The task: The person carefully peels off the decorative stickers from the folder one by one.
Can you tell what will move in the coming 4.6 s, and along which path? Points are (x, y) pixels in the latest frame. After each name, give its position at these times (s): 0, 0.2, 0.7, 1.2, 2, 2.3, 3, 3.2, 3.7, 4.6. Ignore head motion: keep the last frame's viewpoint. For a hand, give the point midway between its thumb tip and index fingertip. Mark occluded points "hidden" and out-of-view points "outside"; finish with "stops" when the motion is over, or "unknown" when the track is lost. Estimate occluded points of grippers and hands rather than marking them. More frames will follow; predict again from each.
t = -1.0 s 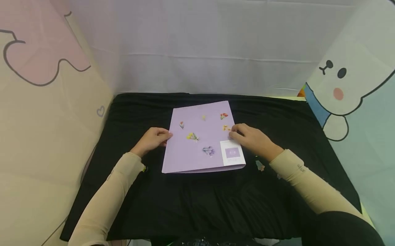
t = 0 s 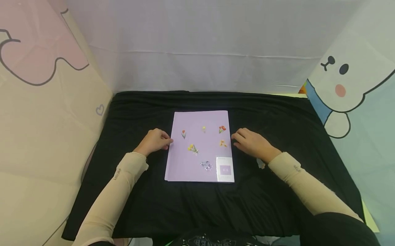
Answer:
yellow tulip bouquet sticker: (193, 148) (193, 148) (193, 148) (193, 148) (195, 149) (195, 149) (175, 141) (161, 142) stops
left hand: (170, 141) (171, 140) (176, 138) (187, 142) (190, 147) (191, 148) (169, 144) (154, 143) (139, 144) (160, 135)
right hand: (233, 141) (232, 139) (226, 137) stops

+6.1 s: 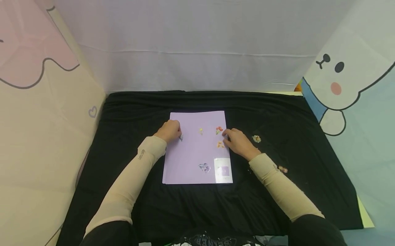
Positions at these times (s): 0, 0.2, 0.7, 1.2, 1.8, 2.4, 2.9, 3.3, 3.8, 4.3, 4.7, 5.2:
single red tulip sticker: (181, 137) (181, 138) (176, 136) (159, 135) stops
small yellow flower sticker: (201, 131) (201, 131) (201, 131) (201, 131) (201, 131) (201, 131) (201, 131) (201, 131) (202, 131) (199, 130) (197, 129) (171, 125)
left hand: (178, 133) (178, 134) (171, 134) (147, 135) (143, 137) (153, 133) (175, 128) (187, 128) (198, 128) (198, 129) (191, 125) (166, 121)

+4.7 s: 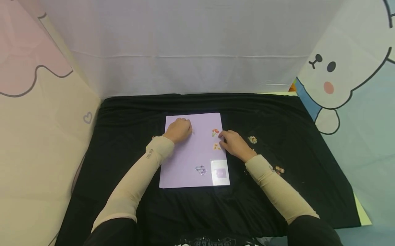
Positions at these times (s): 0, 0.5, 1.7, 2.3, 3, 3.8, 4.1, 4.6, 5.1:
small yellow flower sticker: (193, 131) (167, 128) (159, 130) stops
left hand: (187, 128) (161, 125) (156, 127) (181, 127) (211, 129) (214, 131) stops

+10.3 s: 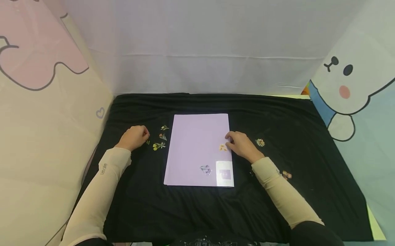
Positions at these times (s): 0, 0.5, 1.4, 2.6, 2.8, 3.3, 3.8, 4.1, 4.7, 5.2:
pale orange flower sticker: (223, 148) (223, 148) (224, 148) (225, 149) (219, 151) (172, 156) (143, 163) stops
left hand: (147, 135) (179, 137) (221, 144) (220, 146) (212, 147) (168, 153) (136, 157) (132, 155) (152, 152) (188, 155)

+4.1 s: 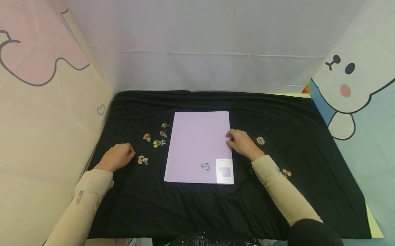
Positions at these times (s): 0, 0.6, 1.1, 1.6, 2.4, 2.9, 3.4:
blue-purple flower sticker: (206, 167) (206, 167) (206, 167) (208, 168) (208, 170) (208, 169) (195, 155)
left hand: (132, 153) (153, 149) (188, 153) (206, 164) (206, 163) (204, 162) (190, 150)

